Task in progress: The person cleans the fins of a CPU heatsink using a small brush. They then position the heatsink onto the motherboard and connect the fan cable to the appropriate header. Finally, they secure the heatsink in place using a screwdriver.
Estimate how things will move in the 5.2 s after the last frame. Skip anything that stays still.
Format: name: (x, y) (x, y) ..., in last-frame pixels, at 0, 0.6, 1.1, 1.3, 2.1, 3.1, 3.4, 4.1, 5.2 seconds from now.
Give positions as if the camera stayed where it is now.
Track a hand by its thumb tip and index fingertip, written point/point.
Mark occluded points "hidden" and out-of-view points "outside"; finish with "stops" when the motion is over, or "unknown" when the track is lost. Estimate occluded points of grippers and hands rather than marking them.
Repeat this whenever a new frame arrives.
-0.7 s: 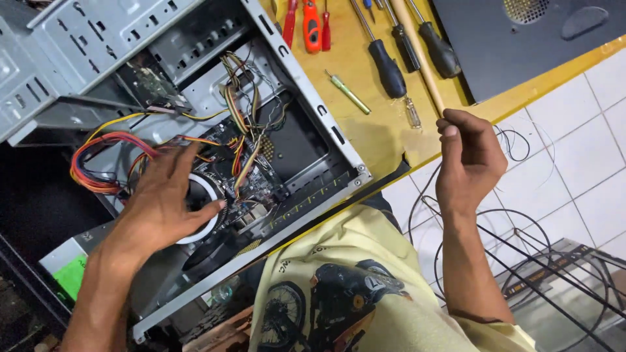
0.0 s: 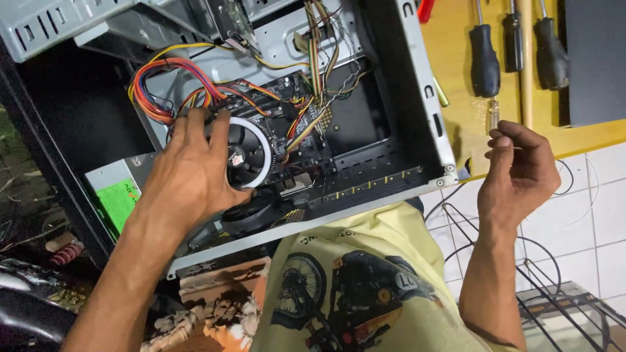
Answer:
CPU cooler with white-ringed fan: (236, 154) (237, 150) (243, 149) (252, 143) (248, 145) (248, 150) stops
left hand: (251, 197)/(223, 112) (255, 190)/(216, 110) (235, 190)/(207, 114) (234, 182)/(204, 114) (222, 179)/(203, 112) (231, 186)/(205, 122) (225, 184)/(198, 120) (210, 145)/(185, 142) (141, 111)/(131, 109)
right hand: (508, 135)/(504, 126) (485, 130)/(491, 117) (285, 160)/(236, 95) (289, 169)/(244, 109) (267, 173)/(252, 109) (274, 177)/(208, 104) (265, 158)/(224, 105) (296, 159)/(313, 180) (324, 174)/(336, 181)

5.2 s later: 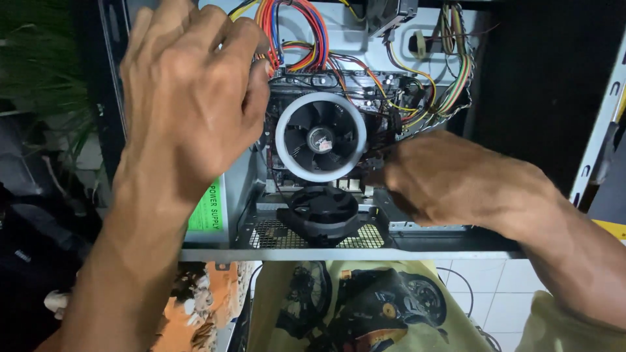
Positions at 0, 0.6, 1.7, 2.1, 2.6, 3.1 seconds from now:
left hand: (255, 55)/(249, 49) (258, 64)/(241, 61) (212, 31)/outside (270, 54)/(254, 46) (506, 173)/(514, 134) outside
right hand: (407, 199)/(431, 215) (377, 158)/(364, 144) (428, 119)/(412, 107) (475, 202)/(474, 182) (580, 274)/(574, 261) outside

